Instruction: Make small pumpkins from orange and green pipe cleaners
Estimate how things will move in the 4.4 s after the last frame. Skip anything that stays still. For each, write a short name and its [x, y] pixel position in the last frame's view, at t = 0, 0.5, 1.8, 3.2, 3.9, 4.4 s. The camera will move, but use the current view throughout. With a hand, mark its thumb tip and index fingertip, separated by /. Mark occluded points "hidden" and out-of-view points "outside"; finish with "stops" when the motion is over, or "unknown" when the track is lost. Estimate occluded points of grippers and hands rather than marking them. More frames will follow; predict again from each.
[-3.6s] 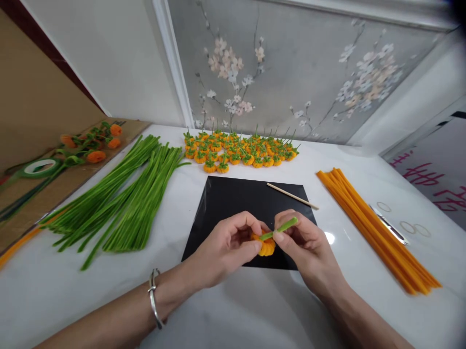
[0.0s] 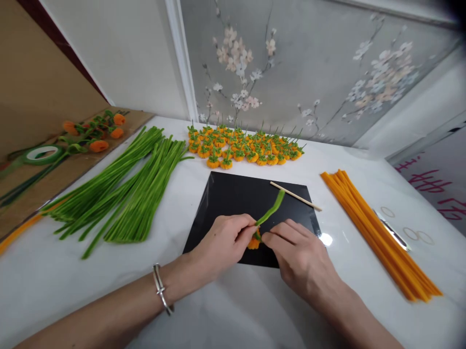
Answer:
orange pipe-cleaner pumpkin with long green stem: [254, 241] [249, 247] [267, 233] [263, 237] [267, 237] [261, 234]
left hand: [256, 226]/[259, 237] [252, 229]/[262, 240] [257, 240]/[279, 221] [263, 243]/[281, 230] [263, 224]/[270, 215] [267, 237]/[268, 227]
right hand: [277, 240]/[260, 243] [261, 251]/[247, 247] [272, 226]/[269, 232] [267, 231]/[269, 244] [281, 234]/[276, 245] [275, 233]/[270, 238]

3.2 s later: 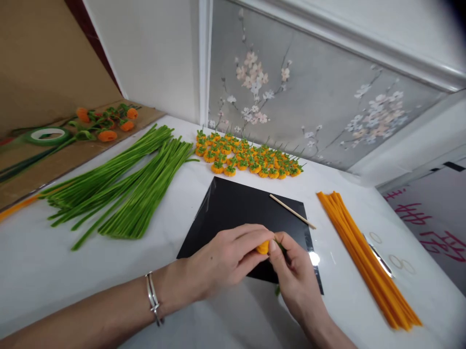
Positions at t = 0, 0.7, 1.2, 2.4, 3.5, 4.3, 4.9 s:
orange pipe-cleaner pumpkin with long green stem: [264, 247] [268, 248] [261, 244] [262, 235] [261, 241] [261, 241] [257, 232]
left hand: [263, 253]/[282, 242] [266, 233]/[271, 226] [268, 247]/[269, 238] [266, 232]/[257, 232] [269, 229]/[267, 236] [267, 230]/[260, 238] [264, 216]/[259, 226]
right hand: [268, 241]/[268, 255] [282, 246]/[275, 256] [276, 245]/[269, 249] [268, 244]/[269, 239] [276, 244]/[267, 238] [271, 242]/[265, 245] [267, 240]/[263, 221]

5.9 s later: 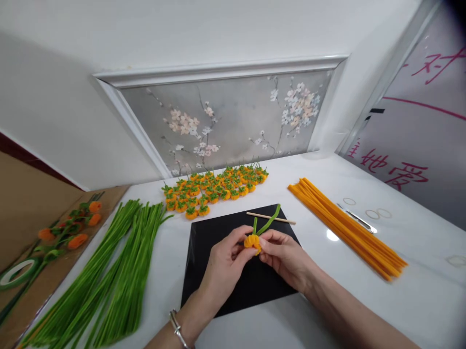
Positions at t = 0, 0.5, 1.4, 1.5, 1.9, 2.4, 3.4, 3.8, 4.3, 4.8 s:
left hand: [254, 247]/[255, 233] [252, 242]/[254, 230] [252, 238]/[252, 230] [251, 238]/[250, 229] [251, 238]/[254, 233] [252, 245]/[253, 238] [252, 251]/[255, 241] [255, 256]/[252, 226] [251, 244]/[251, 229] [250, 240]/[250, 234]
right hand: [260, 241]/[263, 243] [257, 231]/[253, 240] [257, 232]/[255, 231] [254, 240]/[253, 230] [254, 240]/[250, 236] [257, 244]/[248, 233] [256, 248]/[248, 234] [262, 240]/[253, 231] [262, 234]/[263, 238] [254, 242]/[255, 246]

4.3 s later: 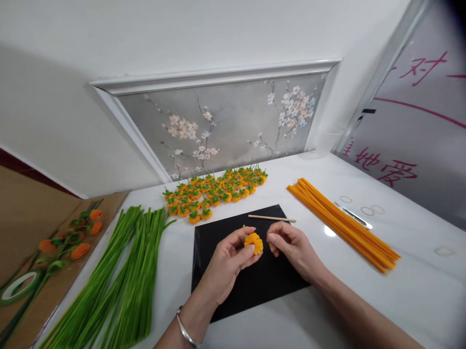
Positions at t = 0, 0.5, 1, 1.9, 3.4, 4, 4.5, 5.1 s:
left hand: [257, 245]/[256, 231] [256, 242]/[255, 236] [258, 242]/[257, 238] [258, 241]/[255, 236] [262, 251]/[261, 235] [252, 235]/[254, 238] [258, 240]/[260, 240] [258, 240]/[260, 244]
right hand: [267, 235]/[268, 239] [260, 244]/[260, 247] [262, 241]/[260, 248] [262, 244]/[257, 235] [263, 243]/[256, 237] [255, 251]/[257, 245] [262, 247]/[258, 246] [260, 252]/[250, 245]

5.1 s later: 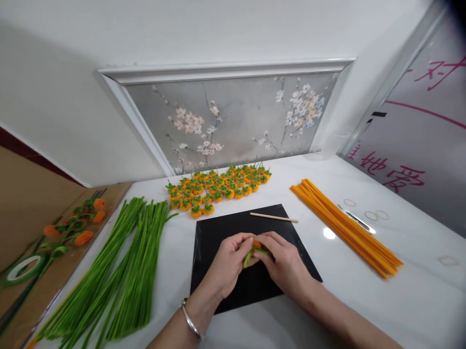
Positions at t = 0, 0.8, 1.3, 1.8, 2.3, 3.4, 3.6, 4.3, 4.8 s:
left hand: [259, 237]/[261, 241] [259, 238]/[266, 241] [243, 227]/[256, 226] [261, 249]/[258, 223] [260, 249]/[260, 229] [260, 244]/[258, 234] [257, 242]/[255, 233] stops
right hand: [260, 249]/[251, 241] [261, 247]/[252, 243] [263, 243]/[256, 236] [261, 238]/[267, 264] [264, 238]/[265, 240] [264, 237]/[262, 233] [266, 239]/[263, 235] [266, 243]/[263, 250] [270, 239]/[260, 236]

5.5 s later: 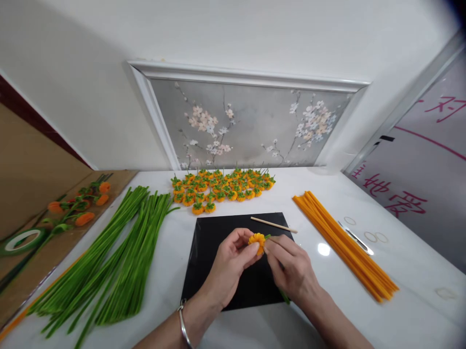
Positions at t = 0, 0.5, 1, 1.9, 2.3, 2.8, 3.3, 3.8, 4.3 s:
left hand: [262, 244]/[256, 240] [258, 241]/[251, 236] [260, 244]/[255, 239] [264, 248]/[262, 237] [266, 251]/[265, 244] [267, 250]/[266, 237] [263, 249]/[261, 232] [265, 254]/[267, 236] [265, 257]/[270, 240]
right hand: [271, 251]/[258, 254] [262, 251]/[261, 232] [268, 247]/[256, 246] [275, 246]/[265, 242] [274, 250]/[261, 245] [276, 247]/[263, 244] [274, 244]/[264, 246] [268, 247]/[266, 252] [266, 252]/[266, 258]

